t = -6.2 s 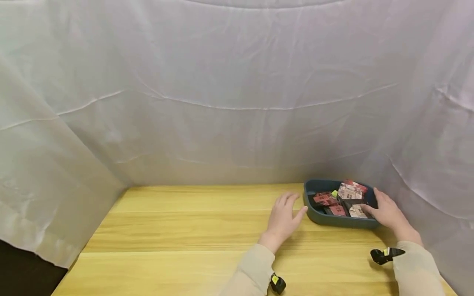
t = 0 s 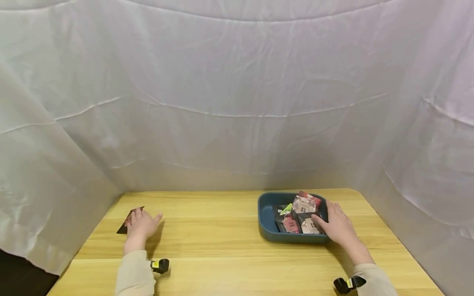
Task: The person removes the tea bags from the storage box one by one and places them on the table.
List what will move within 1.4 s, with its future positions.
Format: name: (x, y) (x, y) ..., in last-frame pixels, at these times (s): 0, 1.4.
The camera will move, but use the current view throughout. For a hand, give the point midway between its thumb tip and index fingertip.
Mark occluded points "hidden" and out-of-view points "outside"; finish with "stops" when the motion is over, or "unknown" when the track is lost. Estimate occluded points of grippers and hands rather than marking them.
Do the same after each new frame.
left hand: (155, 211) (164, 202)

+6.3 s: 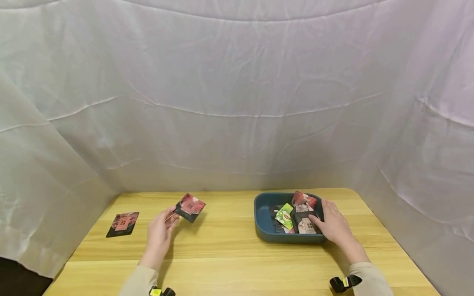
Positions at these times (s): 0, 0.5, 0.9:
red and black tea bag: (190, 207) (162, 217) (155, 218)
left hand: (174, 207) (147, 217) (139, 221)

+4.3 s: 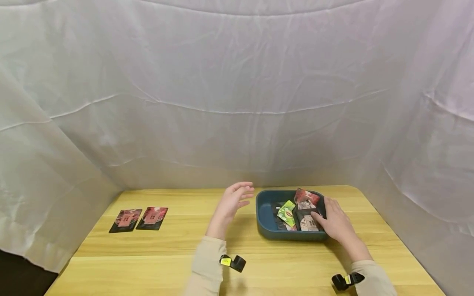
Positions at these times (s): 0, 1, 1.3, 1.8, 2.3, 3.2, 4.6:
green tea bag: (287, 213) (287, 213) (289, 214) (289, 216) (289, 214) (263, 194) (182, 215)
left hand: (252, 186) (287, 202) (289, 206) (288, 213) (285, 210) (254, 193) (174, 209)

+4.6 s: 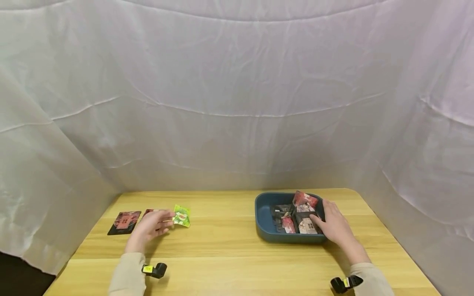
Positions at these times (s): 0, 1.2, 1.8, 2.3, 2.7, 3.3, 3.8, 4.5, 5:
beige and black tea bag: (305, 210) (305, 210) (305, 210) (305, 210) (305, 210) (305, 210) (305, 210) (303, 209) (289, 206)
left hand: (173, 211) (168, 207) (197, 198) (226, 199) (252, 201) (287, 212) (299, 217) (297, 212) (285, 201)

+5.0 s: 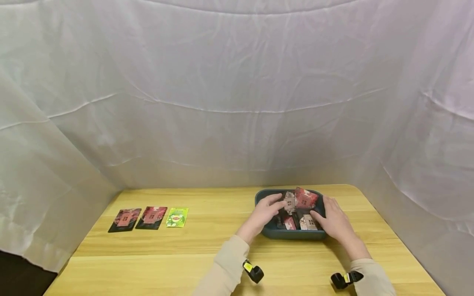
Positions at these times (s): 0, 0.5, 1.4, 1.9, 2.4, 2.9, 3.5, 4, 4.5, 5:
beige and black tea bag: (289, 203) (268, 201) (224, 203) (212, 208) (206, 216) stops
left hand: (285, 198) (258, 191) (214, 193) (203, 197) (199, 206) (197, 205) (203, 196) (223, 193) (258, 195) (286, 204)

